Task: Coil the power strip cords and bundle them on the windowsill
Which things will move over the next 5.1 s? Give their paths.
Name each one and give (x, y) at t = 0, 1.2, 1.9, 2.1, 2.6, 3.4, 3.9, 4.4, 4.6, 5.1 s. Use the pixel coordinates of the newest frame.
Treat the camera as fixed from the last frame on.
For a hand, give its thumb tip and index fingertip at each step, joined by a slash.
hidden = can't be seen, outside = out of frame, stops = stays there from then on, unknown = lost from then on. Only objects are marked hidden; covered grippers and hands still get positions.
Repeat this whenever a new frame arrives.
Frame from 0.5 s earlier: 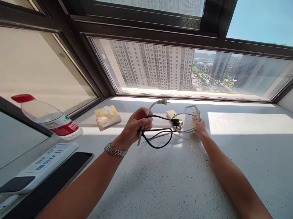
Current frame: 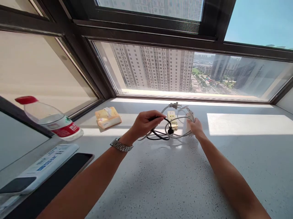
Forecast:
white power strip with grey cord: (190, 117) hidden hidden (273, 139) (231, 137) (217, 140) (226, 142) (211, 135) (201, 144) (182, 148)
cream power strip with black cord: (172, 121) (174, 119) (167, 114) (159, 110) (154, 108) stops
left hand: (164, 120)/(164, 119) (145, 108)/(143, 111) (172, 126)/(174, 125) (159, 118)/(161, 117) (181, 135)/(181, 125) (205, 213)/(206, 184) (176, 157)/(184, 154) (186, 157)/(186, 155) (187, 156)/(183, 143) (180, 152)/(177, 139)

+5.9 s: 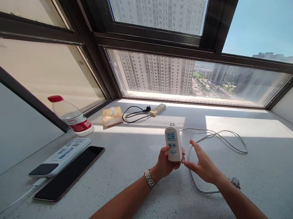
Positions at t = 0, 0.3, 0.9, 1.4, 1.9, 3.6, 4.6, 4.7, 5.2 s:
white power strip with grey cord: (173, 144) (163, 137) (143, 129) (161, 136) (170, 136) (165, 139) (166, 135) stops
left hand: (170, 144)/(180, 148) (160, 138)/(170, 141) (141, 128)/(150, 128) (164, 132)/(163, 134) (170, 138)/(167, 145) (135, 102)/(134, 113) (201, 137)/(200, 144) (200, 135)/(196, 143) (193, 127)/(196, 124)
right hand: (186, 159)/(190, 140) (160, 172)/(164, 158) (195, 151)/(194, 143) (252, 180)/(250, 177) (205, 142)/(196, 143) (202, 151)/(208, 156) (214, 119)/(213, 126) (208, 120)/(207, 128) (195, 124)/(197, 140)

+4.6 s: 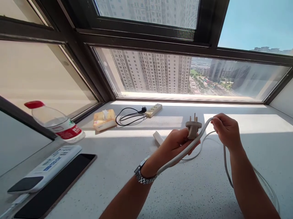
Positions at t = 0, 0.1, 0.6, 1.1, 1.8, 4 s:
white power strip with grey cord: (160, 139) (160, 139) (158, 139) (163, 143) (163, 144) (158, 146)
left hand: (199, 140)/(198, 148) (197, 138)/(193, 147) (190, 128)/(193, 124) (175, 115)/(179, 123) (146, 102)/(148, 107) (156, 111)/(147, 118)
right hand: (212, 118)/(212, 126) (206, 119)/(206, 127) (192, 125)/(195, 141) (182, 139)/(183, 144) (179, 135)/(180, 149) (232, 142)/(232, 147)

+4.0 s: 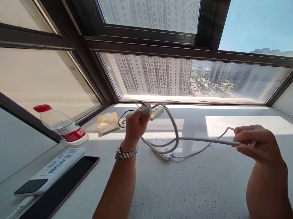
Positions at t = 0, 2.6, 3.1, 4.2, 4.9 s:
white power strip with grey cord: (161, 148) (108, 149) (192, 167) (191, 159) (190, 152)
left hand: (159, 114)/(150, 121) (88, 102)/(101, 103) (192, 131)/(195, 127) (195, 137)/(191, 140) (191, 143)/(191, 128)
right hand: (235, 145)/(235, 150) (207, 148)/(210, 155) (235, 170)/(216, 179) (194, 140)/(195, 118) (193, 143)/(197, 144)

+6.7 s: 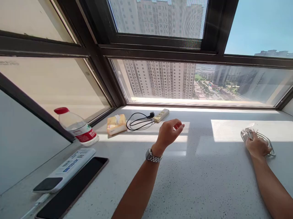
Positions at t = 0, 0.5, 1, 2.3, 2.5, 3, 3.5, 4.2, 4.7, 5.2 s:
white power strip with grey cord: (252, 135) (261, 137) stops
cream power strip with black cord: (161, 115) (161, 115) (163, 115) (180, 123) (181, 123) (182, 124) (183, 122) (188, 124) stops
left hand: (184, 125)/(182, 128) (192, 138)/(190, 140) (162, 118)/(159, 113) (173, 150)/(177, 142) (164, 146)/(166, 147) (179, 157)/(180, 152) (165, 145)/(169, 143) (165, 144)/(164, 135) (174, 150)/(173, 144) (176, 148)/(179, 150)
right hand: (249, 137)/(252, 132) (233, 135)/(234, 134) (215, 139)/(224, 145) (186, 158)/(182, 150) (188, 155)/(185, 151) (184, 160)/(182, 158) (209, 137)/(208, 139) (197, 146)/(196, 139) (195, 149)/(197, 152) (193, 145)/(193, 144)

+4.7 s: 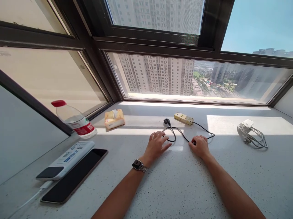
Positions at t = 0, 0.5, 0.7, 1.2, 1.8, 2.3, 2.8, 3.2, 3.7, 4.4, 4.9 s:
cream power strip with black cord: (184, 119) (184, 119) (184, 118) (183, 118) (184, 119) (184, 118) (185, 117) (183, 119) (182, 122) (182, 123) (181, 124)
left hand: (170, 143)/(169, 138) (172, 140)/(175, 142) (183, 155)/(184, 156) (172, 142)/(171, 138) (169, 143)/(169, 145) (149, 128)/(141, 141) (141, 109)/(151, 109) (154, 121)/(159, 115) (170, 128)/(177, 120) (135, 105)/(151, 119) (173, 121)/(176, 121)
right hand: (190, 142)/(192, 145) (188, 139)/(188, 138) (180, 147)/(179, 142) (183, 147)/(179, 148) (181, 151)/(184, 156) (183, 151)/(184, 154) (179, 168)/(175, 169) (196, 153)/(200, 154) (193, 132)/(200, 140) (196, 118)/(199, 126) (186, 132)/(189, 138)

